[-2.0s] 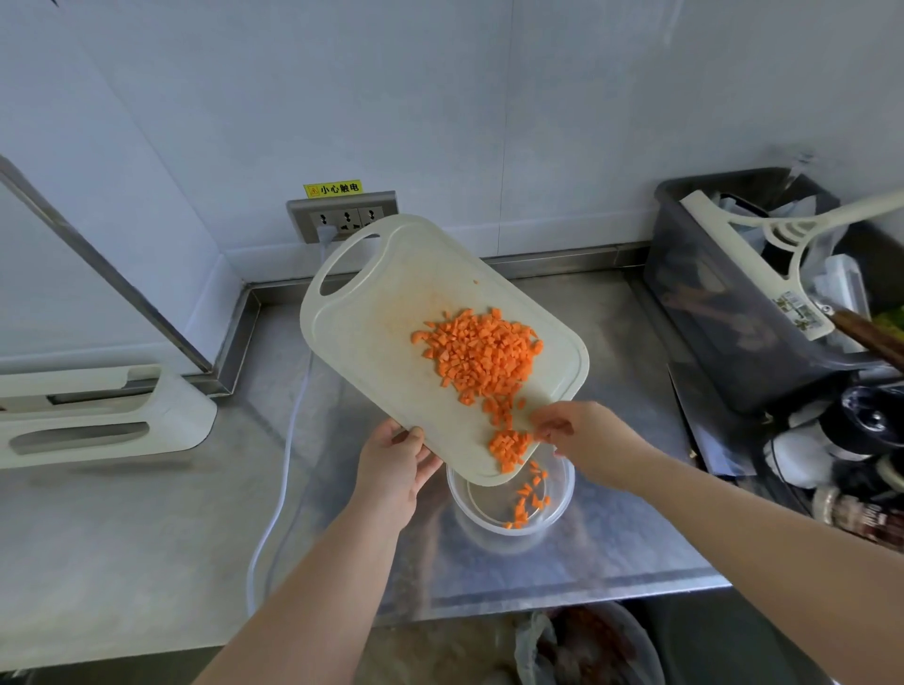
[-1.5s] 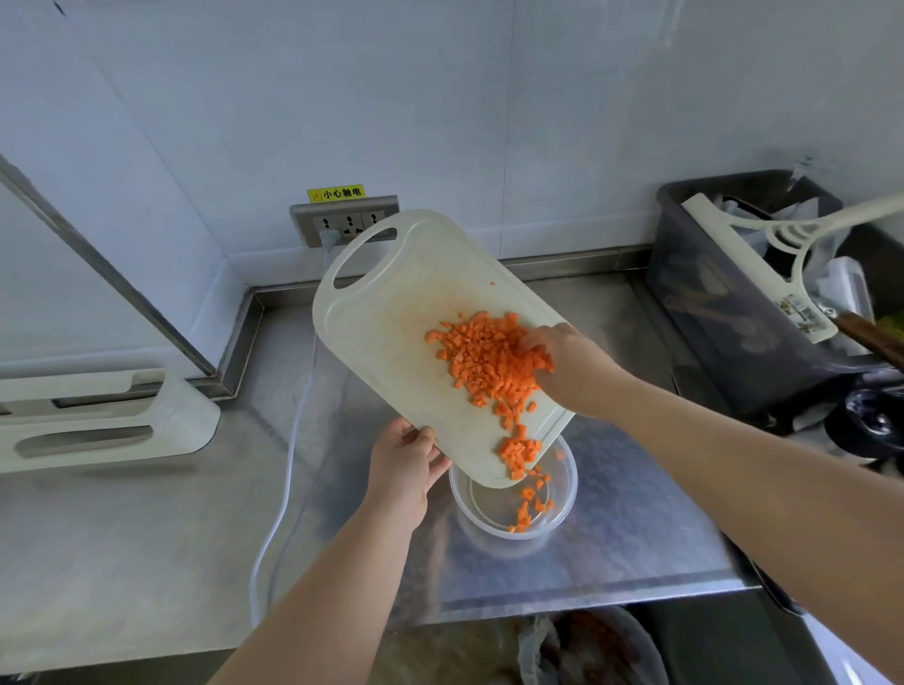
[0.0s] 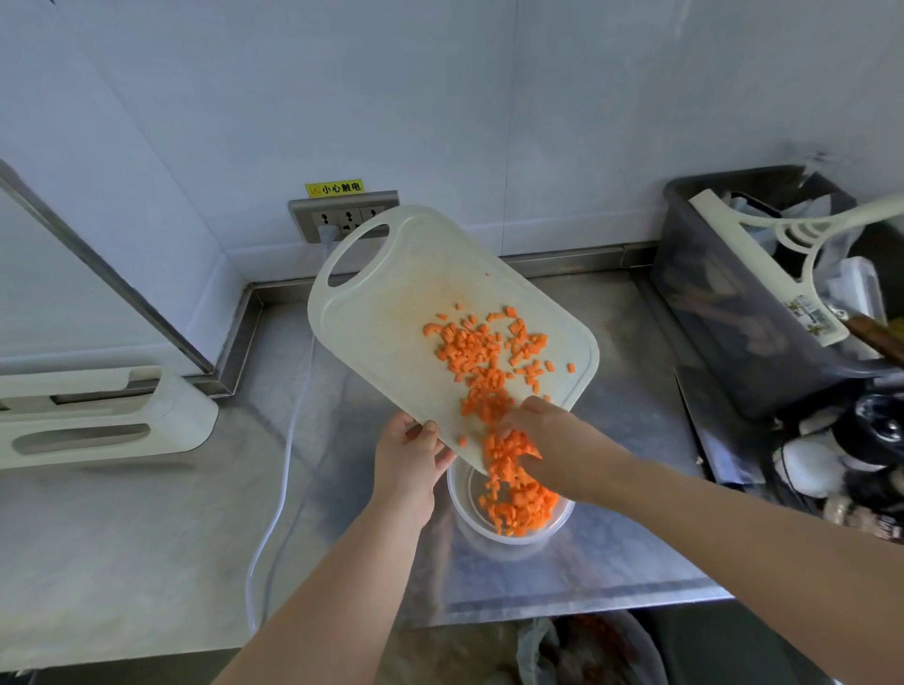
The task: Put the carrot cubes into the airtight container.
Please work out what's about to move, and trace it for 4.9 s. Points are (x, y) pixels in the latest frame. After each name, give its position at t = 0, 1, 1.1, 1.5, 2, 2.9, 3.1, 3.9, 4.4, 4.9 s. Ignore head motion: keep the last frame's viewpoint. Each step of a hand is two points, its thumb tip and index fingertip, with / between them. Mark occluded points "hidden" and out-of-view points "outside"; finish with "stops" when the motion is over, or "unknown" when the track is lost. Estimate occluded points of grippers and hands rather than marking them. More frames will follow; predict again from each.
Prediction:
white plastic cutting board: (449, 339) (450, 342) (451, 340) (438, 342) (449, 351) (435, 351) (430, 351) (478, 387) (419, 514) (434, 504)
clear round plastic container: (510, 501) (510, 501) (510, 501) (510, 501) (510, 501) (510, 501) (510, 501) (779, 397) (777, 508) (664, 530)
pile of diced carrot cubes: (489, 384) (516, 498) (517, 500) (507, 508) (513, 508) (513, 508) (513, 508) (758, 411) (742, 503) (644, 526)
left hand: (430, 423)/(440, 405) (432, 426)/(442, 410) (434, 425)/(445, 408) (428, 430)/(436, 412) (435, 434)/(444, 415) (422, 418)/(428, 403) (420, 410)/(422, 395) (488, 464)/(485, 439) (452, 592)/(446, 561) (452, 569)/(463, 594)
right hand: (517, 445)/(490, 422) (503, 357)/(480, 325) (512, 323)/(493, 287) (509, 464)/(484, 434) (531, 438)/(504, 429) (525, 482)/(502, 473) (560, 450)/(567, 418) (804, 379)/(773, 390) (759, 430)/(734, 445) (674, 458)/(646, 473)

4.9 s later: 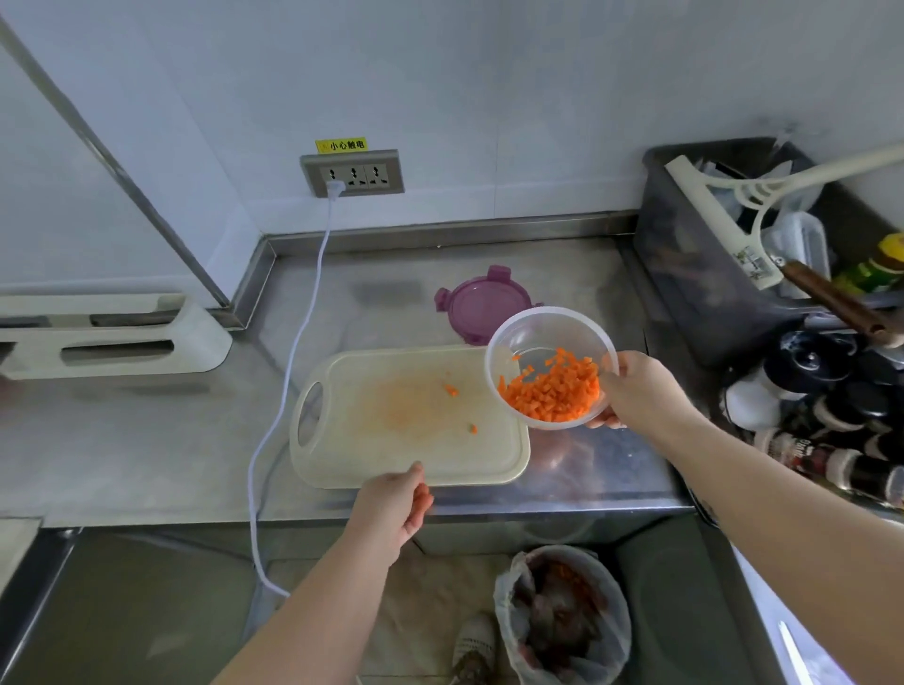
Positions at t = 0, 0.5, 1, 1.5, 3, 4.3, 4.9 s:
clear round plastic container: (551, 367) (450, 330) (383, 300) (386, 295) (524, 298) (554, 332) (538, 301)
purple snap-lock lid: (486, 305) (486, 305) (486, 305) (480, 251) (531, 300) (559, 334) (542, 296)
pile of diced carrot cubes: (554, 390) (460, 357) (397, 326) (402, 319) (531, 319) (555, 350) (539, 323)
left hand: (420, 465)/(426, 483) (430, 345)/(434, 353) (350, 315)/(372, 329) (355, 295)/(375, 318) (499, 304)/(514, 298) (528, 288)/(483, 253) (492, 214)/(488, 249)
right hand: (613, 376)/(589, 390) (516, 345)/(498, 347) (514, 330)/(504, 320) (526, 247)/(528, 238) (567, 250)/(564, 240) (512, 365)/(506, 233) (557, 271)/(573, 261)

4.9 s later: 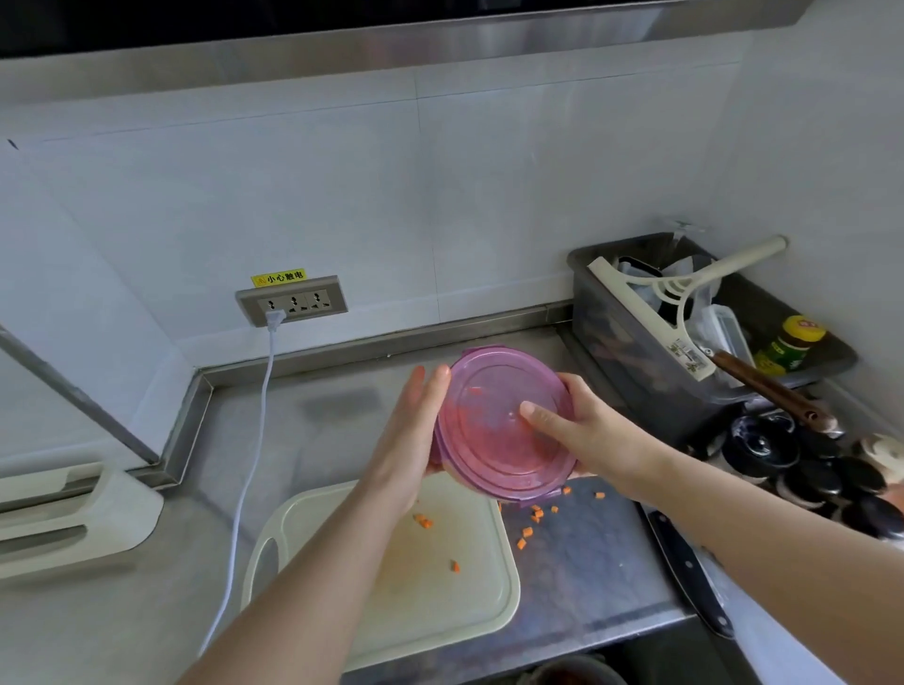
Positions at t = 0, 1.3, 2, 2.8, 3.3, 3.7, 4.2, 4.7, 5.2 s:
clear round plastic container: (504, 435) (523, 418) stops
purple snap-lock lid: (506, 422) (525, 402) stops
pile of diced carrot cubes: (508, 455) (515, 423) stops
small handful of carrot cubes: (538, 518) (538, 518) (538, 518) (528, 505) (521, 511) (533, 502) (564, 510) (558, 518) (547, 544)
left hand: (446, 364)/(443, 375) (439, 576)/(417, 508) (479, 558)/(460, 501) (479, 581)/(450, 506) (497, 535)/(470, 490) (543, 539)/(522, 491) (569, 540)/(568, 507) (540, 510)/(544, 481) (510, 479)/(515, 458)
right hand: (518, 405)/(530, 384) (507, 565)/(523, 568) (503, 575)/(497, 589) (501, 512)/(497, 511) (591, 496)/(592, 472) (584, 511)/(585, 481) (600, 501)/(581, 481) (573, 494)/(550, 486) (558, 507)/(539, 506)

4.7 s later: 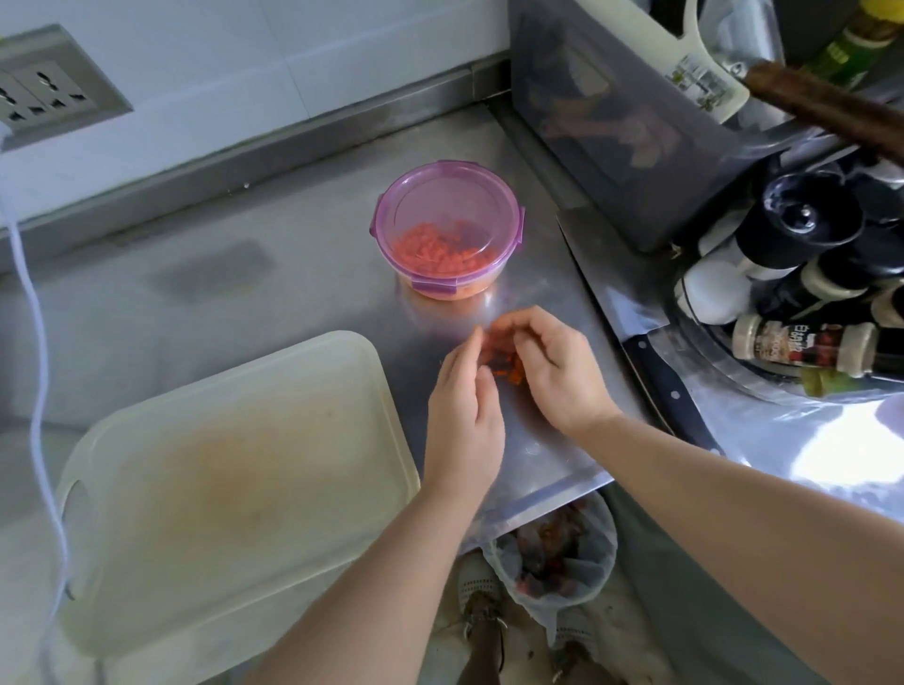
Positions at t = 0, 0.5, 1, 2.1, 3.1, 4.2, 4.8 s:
small handful of carrot cubes: (508, 370) (497, 406) (524, 431) (601, 464) (590, 473) (614, 534) (605, 559)
left hand: (483, 367)/(485, 327) (438, 334)/(443, 303) (478, 397)/(497, 375) (585, 409)/(621, 409) (565, 392)/(598, 406) (643, 449)/(692, 478) (600, 447)/(635, 478)
right hand: (527, 337)/(495, 333) (507, 357)/(481, 362) (632, 389)/(605, 406) (580, 495)/(544, 517) (586, 491)/(554, 512) (582, 477)/(575, 505) (625, 521)/(604, 527)

